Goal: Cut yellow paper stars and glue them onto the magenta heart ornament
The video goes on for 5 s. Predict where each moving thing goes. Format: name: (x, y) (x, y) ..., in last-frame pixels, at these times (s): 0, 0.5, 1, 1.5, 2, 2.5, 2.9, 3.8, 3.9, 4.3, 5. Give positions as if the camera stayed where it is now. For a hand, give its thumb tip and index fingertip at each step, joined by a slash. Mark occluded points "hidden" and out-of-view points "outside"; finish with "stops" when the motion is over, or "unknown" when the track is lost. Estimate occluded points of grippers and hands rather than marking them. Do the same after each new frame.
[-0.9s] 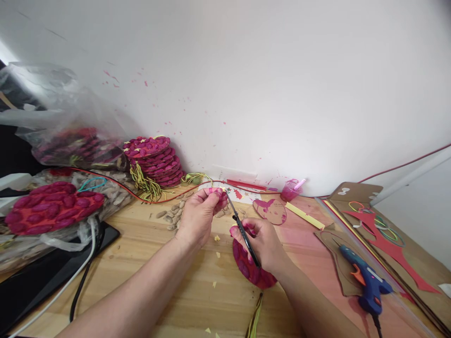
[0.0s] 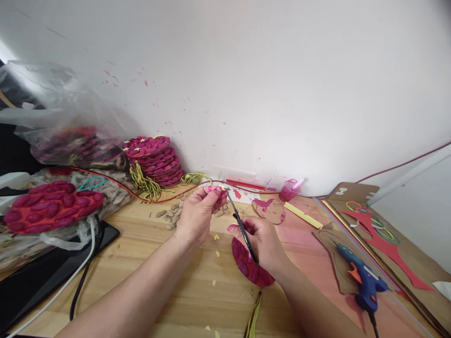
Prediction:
black-handled scissors: (240, 224) (249, 223) (252, 227) (254, 231) (253, 231) (251, 232) (255, 212) (259, 209) stops
small yellow paper star: (223, 189) (225, 192) (226, 202) (225, 202) (226, 203) (224, 203) (236, 215) (244, 215) stops
left hand: (225, 187)/(220, 191) (226, 190)/(221, 193) (227, 199)/(222, 200) (226, 201)/(221, 203) (226, 202)/(220, 203) (225, 199)/(220, 201) (240, 214)/(233, 215) (245, 215)/(240, 219) stops
right hand: (229, 228)/(244, 240) (238, 229)/(255, 239) unknown

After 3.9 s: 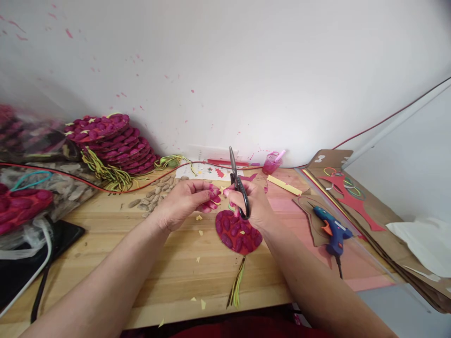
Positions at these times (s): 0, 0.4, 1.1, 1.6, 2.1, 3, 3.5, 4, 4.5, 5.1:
black-handled scissors: (238, 184) (236, 184) (237, 185) (235, 185) (235, 185) (231, 193) (238, 212) (239, 216) stops
small yellow paper star: (222, 192) (219, 192) (220, 193) (219, 195) (219, 196) (208, 183) (207, 186) (211, 187) stops
left hand: (222, 192)/(218, 194) (223, 193)/(215, 195) (221, 193)/(217, 197) (223, 195)/(216, 195) (220, 194)/(216, 196) (210, 182)/(205, 184) (208, 183)/(204, 184) (212, 187)/(208, 187) stops
right hand: (222, 194)/(226, 192) (221, 194)/(222, 193) (222, 196)/(224, 193) (221, 195)/(223, 194) (221, 196)/(223, 194) (220, 198)/(226, 207) (229, 221)/(246, 228) (229, 225)/(246, 230) (228, 226)/(243, 230) (228, 226)/(242, 232)

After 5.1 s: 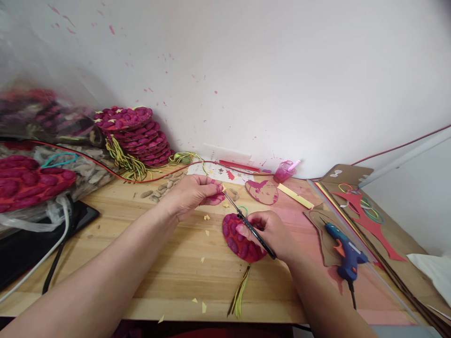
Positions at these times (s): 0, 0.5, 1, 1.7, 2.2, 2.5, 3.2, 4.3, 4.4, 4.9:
black-handled scissors: (247, 223) (247, 224) (247, 224) (247, 224) (247, 224) (247, 224) (245, 227) (254, 213) (255, 206) (247, 186)
left hand: (224, 188)/(220, 189) (224, 188)/(221, 189) (223, 189)/(221, 190) (224, 189)/(221, 190) (227, 190)/(221, 191) (226, 189)/(221, 190) (229, 191)/(220, 193) (227, 183)/(220, 185) (229, 184)/(222, 186) (233, 184)/(227, 186)
right hand: (236, 231)/(249, 238) (235, 231)/(250, 238) (236, 231)/(248, 239) (235, 233)/(248, 239) (235, 231)/(249, 239) (235, 230)/(249, 239) (234, 229)/(254, 238) (239, 218)/(247, 226) (240, 214)/(245, 219) (228, 189)/(231, 193)

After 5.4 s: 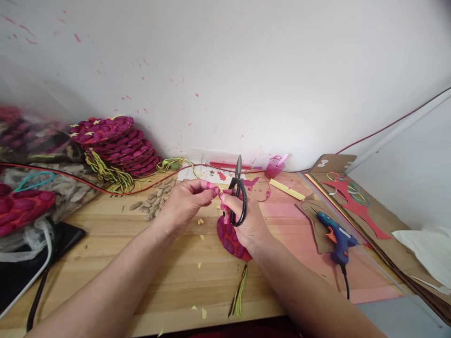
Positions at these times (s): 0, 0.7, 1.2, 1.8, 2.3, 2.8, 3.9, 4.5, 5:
black-handled scissors: (238, 190) (233, 191) (216, 210) (214, 212) (214, 212) (214, 212) (214, 213) (216, 208) (237, 186)
small yellow paper star: (219, 192) (212, 185) (199, 170) (195, 168) (196, 168) (197, 169) (196, 169) (193, 168) (217, 186)
left hand: (222, 190)/(218, 191) (215, 182)/(210, 184) (198, 168)/(196, 173) (199, 168)/(195, 173) (200, 169)/(194, 174) (199, 169)/(194, 174) (198, 169)/(195, 174) (195, 168)/(192, 173) (217, 185)/(212, 188)
right hand: (220, 194)/(223, 195) (218, 195)/(220, 202) (200, 215)/(216, 226) (198, 215)/(214, 228) (197, 216)/(213, 227) (198, 216)/(214, 228) (198, 216)/(214, 228) (202, 212)/(210, 221) (222, 194)/(224, 194)

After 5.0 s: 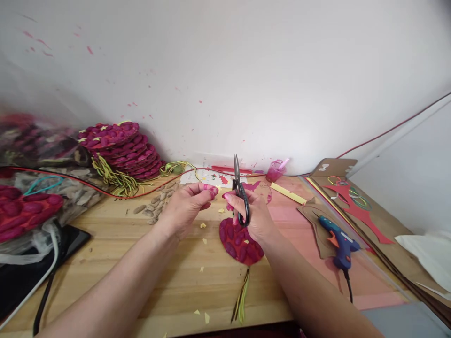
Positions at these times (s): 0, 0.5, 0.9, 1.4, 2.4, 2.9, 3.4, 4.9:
black-handled scissors: (239, 190) (241, 190) (236, 193) (235, 193) (235, 193) (239, 207) (239, 214) (236, 216)
small yellow paper star: (220, 191) (224, 196) (222, 204) (220, 204) (220, 203) (205, 186) (206, 188) (204, 190)
left hand: (220, 189)/(215, 192) (220, 188)/(220, 194) (224, 202)/(221, 205) (224, 198)/(219, 204) (220, 199)/(216, 203) (206, 183)/(201, 185) (204, 185)/(200, 188) (207, 188)/(201, 191)
right hand: (224, 198)/(226, 198) (226, 198)/(230, 199) (222, 205)/(225, 204) (222, 204)/(223, 203) (222, 203)/(225, 205) (230, 216)/(242, 222) (231, 223)/(244, 225) (228, 221)/(244, 226)

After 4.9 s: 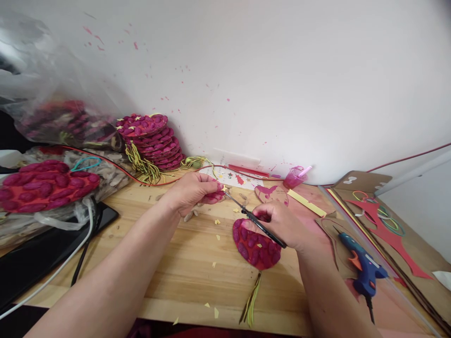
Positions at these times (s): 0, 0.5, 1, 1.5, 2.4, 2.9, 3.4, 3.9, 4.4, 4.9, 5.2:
black-handled scissors: (253, 218) (252, 218) (252, 218) (251, 218) (254, 211) (258, 198) (261, 194) (262, 193) (261, 193) (262, 193) (258, 195)
small yellow paper star: (225, 188) (225, 188) (225, 187) (225, 188) (224, 187) (241, 206) (245, 200) stops
left hand: (228, 186)/(221, 188) (228, 186)/(222, 188) (224, 185)/(221, 187) (224, 185)/(220, 187) (226, 183)/(220, 186) (246, 204)/(237, 206) (244, 196)/(242, 200) (247, 206)/(243, 199) (248, 202)/(241, 199) (248, 203)/(241, 202) (249, 205)/(240, 204)
right hand: (245, 222)/(260, 230) (246, 221)/(260, 229) (244, 220)/(258, 229) (245, 220)/(259, 228) (246, 213)/(258, 223) (244, 208)/(245, 206) (246, 204)/(249, 202) stops

